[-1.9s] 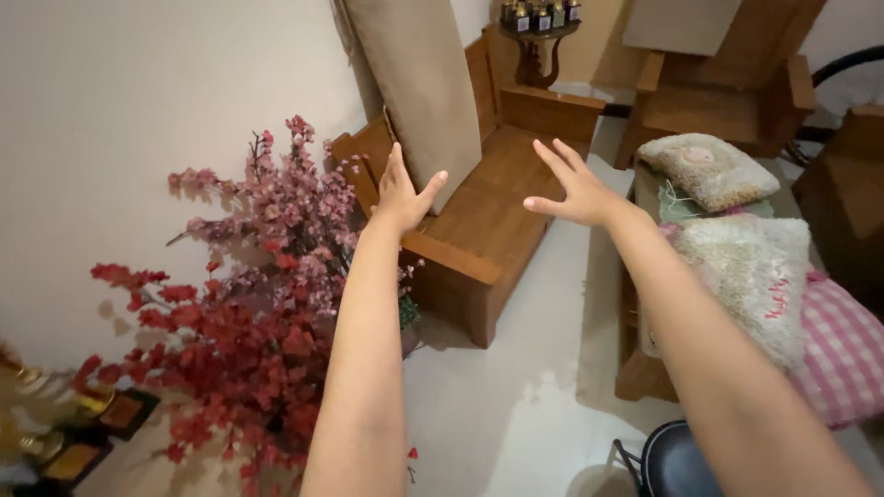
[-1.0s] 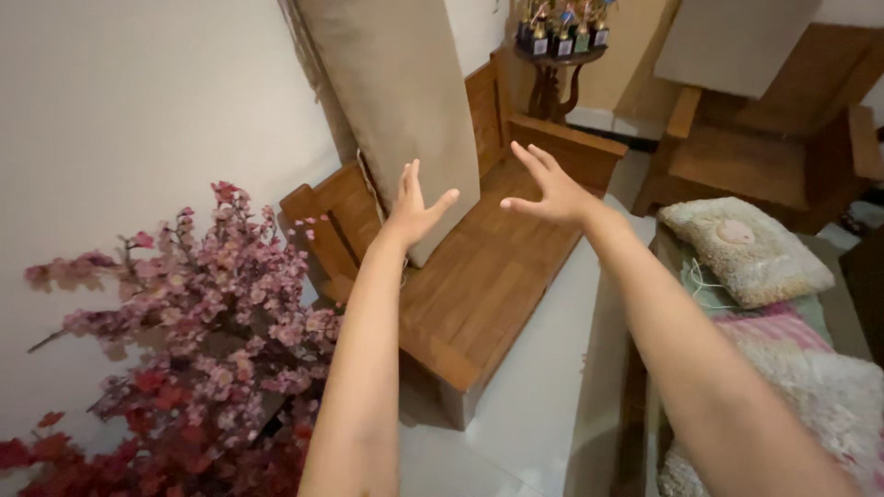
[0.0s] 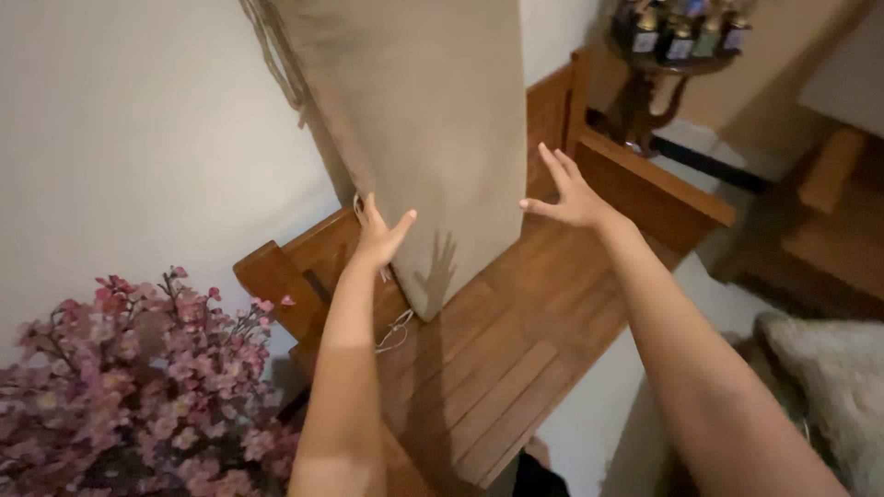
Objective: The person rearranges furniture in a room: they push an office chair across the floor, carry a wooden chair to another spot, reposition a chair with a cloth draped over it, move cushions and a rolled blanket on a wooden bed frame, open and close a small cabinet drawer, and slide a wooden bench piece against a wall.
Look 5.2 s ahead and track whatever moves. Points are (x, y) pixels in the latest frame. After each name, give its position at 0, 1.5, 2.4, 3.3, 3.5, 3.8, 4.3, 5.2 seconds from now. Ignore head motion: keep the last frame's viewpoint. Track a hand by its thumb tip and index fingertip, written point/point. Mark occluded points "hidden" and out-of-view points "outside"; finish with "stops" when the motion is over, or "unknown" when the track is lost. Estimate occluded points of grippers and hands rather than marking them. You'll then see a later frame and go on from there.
long beige seat cushion: (421, 117) (388, 119) (537, 211) (550, 360) (553, 353) (540, 343) (516, 346) (495, 333)
left hand: (414, 212)/(366, 191) (365, 208)/(323, 217) (444, 218)/(415, 214) (490, 292)/(472, 281) (490, 292)/(472, 278) (497, 291)/(496, 273) (532, 414)/(523, 379) (498, 368)/(481, 343)
right hand: (524, 207)/(543, 146) (506, 95)/(513, 87) (648, 233)/(666, 234) (656, 382)/(660, 399) (651, 379)/(653, 395) (617, 364)/(628, 386) (594, 368)/(604, 387) (526, 354)/(547, 322)

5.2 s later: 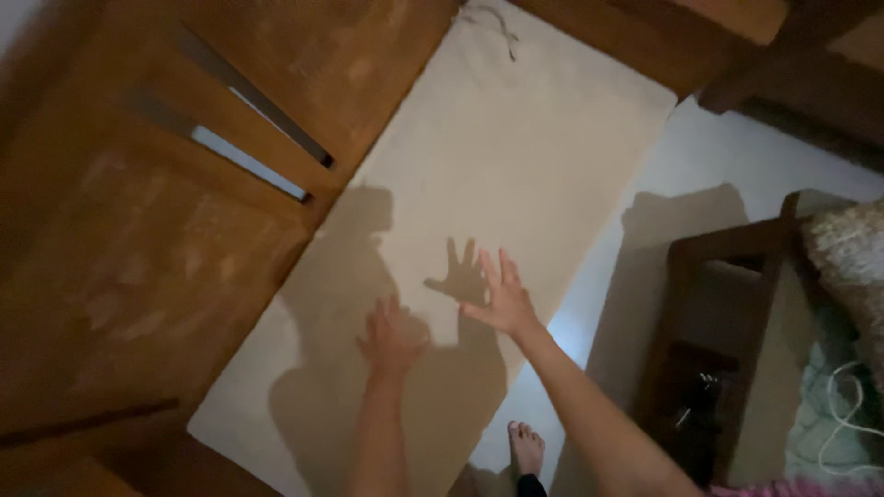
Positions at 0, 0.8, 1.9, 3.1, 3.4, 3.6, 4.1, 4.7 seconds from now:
wooden bench with armrests: (256, 207) (256, 207) (256, 207) (304, 119) (320, 91) (331, 58) (353, 17) (335, 3)
left hand: (425, 334)/(394, 299) (528, 165)/(482, 96) (605, 45)/(594, 7) (617, 31)/(606, 33) outside outside outside outside
right hand: (459, 312)/(483, 250) (619, 143)/(682, 43) (623, 81)/(643, 24) (642, 55)/(644, 79) (587, 20)/(590, 31) (565, 17)/(580, 21) (557, 15)/(576, 22) outside

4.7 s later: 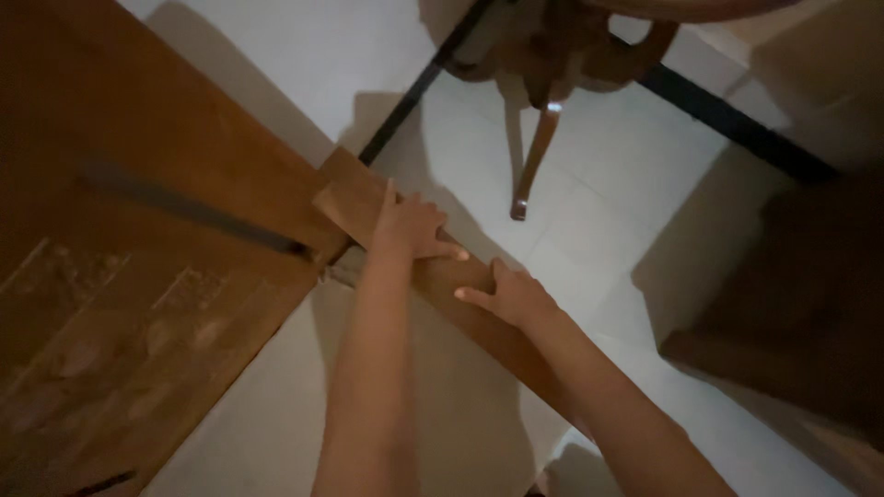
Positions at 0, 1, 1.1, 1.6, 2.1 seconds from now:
wooden bench with armrests: (207, 304) (170, 281) (166, 284) (175, 289) (170, 274)
left hand: (465, 261)/(435, 229) (430, 227)/(405, 200) (432, 226)/(402, 203) (403, 197)/(382, 210) (402, 195)/(382, 208)
right hand: (458, 299)/(494, 276) (424, 252)/(464, 249) (423, 251)/(462, 247) (415, 256)/(453, 250) (425, 253)/(454, 248)

